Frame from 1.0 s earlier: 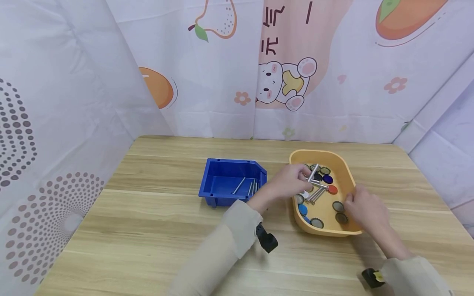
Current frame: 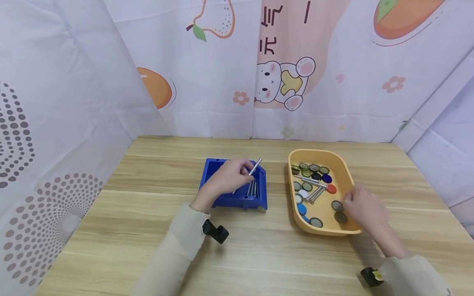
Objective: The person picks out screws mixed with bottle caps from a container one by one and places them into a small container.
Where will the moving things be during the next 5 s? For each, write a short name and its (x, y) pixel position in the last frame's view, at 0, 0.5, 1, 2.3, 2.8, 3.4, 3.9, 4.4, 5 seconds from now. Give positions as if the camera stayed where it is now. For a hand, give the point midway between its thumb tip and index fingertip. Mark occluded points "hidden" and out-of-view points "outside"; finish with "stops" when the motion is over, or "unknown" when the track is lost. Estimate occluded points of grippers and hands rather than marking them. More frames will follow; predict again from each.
long silver screw: (255, 167) (248, 178) (245, 187) stops
long silver screw: (314, 193) (314, 193) (314, 193) hidden hidden (322, 201) (320, 204) (322, 200) (325, 194)
long silver screw: (318, 195) (318, 195) (318, 195) hidden hidden hidden (321, 208) stops
left hand: (258, 175) (248, 182) (256, 174) (324, 191) (327, 203) (329, 206) (320, 207) (325, 199) (327, 196)

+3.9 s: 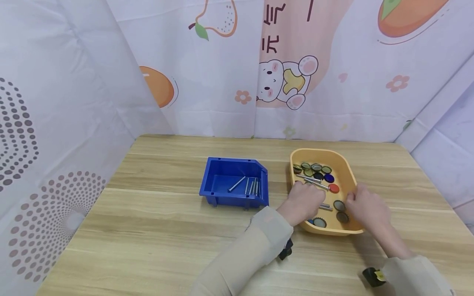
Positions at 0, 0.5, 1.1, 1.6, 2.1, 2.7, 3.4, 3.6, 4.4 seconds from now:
long silver screw: (322, 204) (324, 200) (327, 193) (330, 185) (314, 171) (278, 159) (252, 177) (243, 185) (243, 185)
left hand: (322, 207) (328, 199) (329, 195) (334, 192) (318, 179) (283, 166) (252, 179) (251, 176) (304, 177)

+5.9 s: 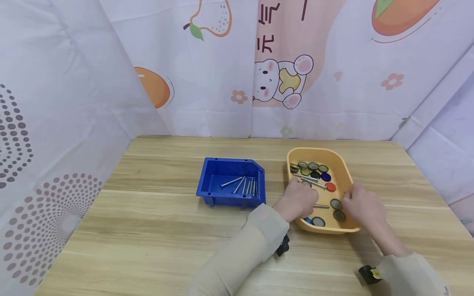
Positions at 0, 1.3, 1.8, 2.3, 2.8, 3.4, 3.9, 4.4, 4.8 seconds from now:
long silver screw: (319, 206) (328, 194) (330, 190) (322, 179) (294, 167) (266, 159) (246, 171) (237, 179) (237, 179)
left hand: (316, 208) (327, 199) (333, 196) (325, 187) (296, 174) (267, 167) (246, 176) (240, 176) (255, 171)

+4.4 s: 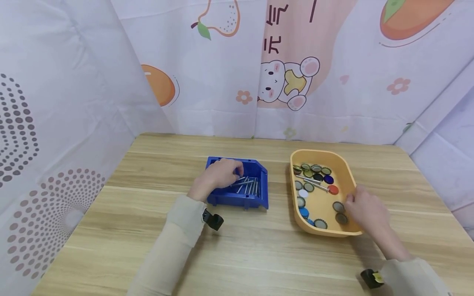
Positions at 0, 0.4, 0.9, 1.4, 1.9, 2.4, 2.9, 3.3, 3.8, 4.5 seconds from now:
long silver screw: (309, 180) (309, 180) (309, 180) hidden hidden hidden hidden hidden (327, 183) (321, 168)
long silver screw: (316, 186) (316, 186) (316, 186) (316, 186) (316, 186) (321, 196) stops
left hand: (244, 177) (259, 172) (289, 166) (325, 178) (330, 186) (326, 191) (321, 190) (327, 188) (331, 184) (328, 173)

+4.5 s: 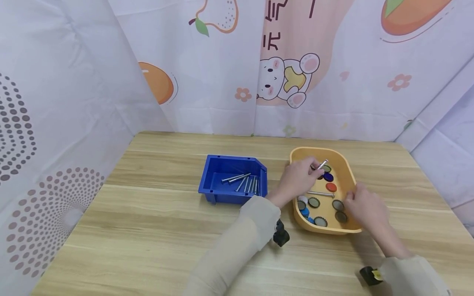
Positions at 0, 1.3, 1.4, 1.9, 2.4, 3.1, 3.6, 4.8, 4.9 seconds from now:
long silver screw: (321, 166) (254, 162) (252, 163) (244, 180) stops
left hand: (328, 171) (261, 167) (258, 169) (250, 173) (261, 165) (313, 170) (335, 190) (325, 198) (323, 199)

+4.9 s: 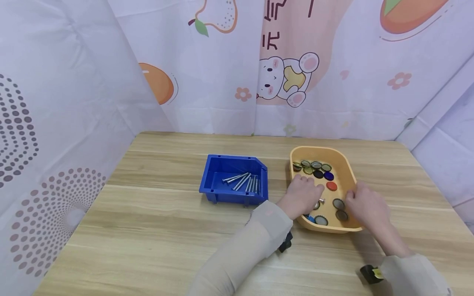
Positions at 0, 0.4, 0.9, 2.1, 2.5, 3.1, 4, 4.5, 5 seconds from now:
long silver screw: (318, 200) (319, 200) (321, 199) (327, 183) (317, 166) (286, 158) (248, 174) (245, 177) (243, 177)
left hand: (324, 198) (321, 201) (321, 201) (332, 188) (321, 173) (292, 166) (251, 177) (251, 174) (253, 168)

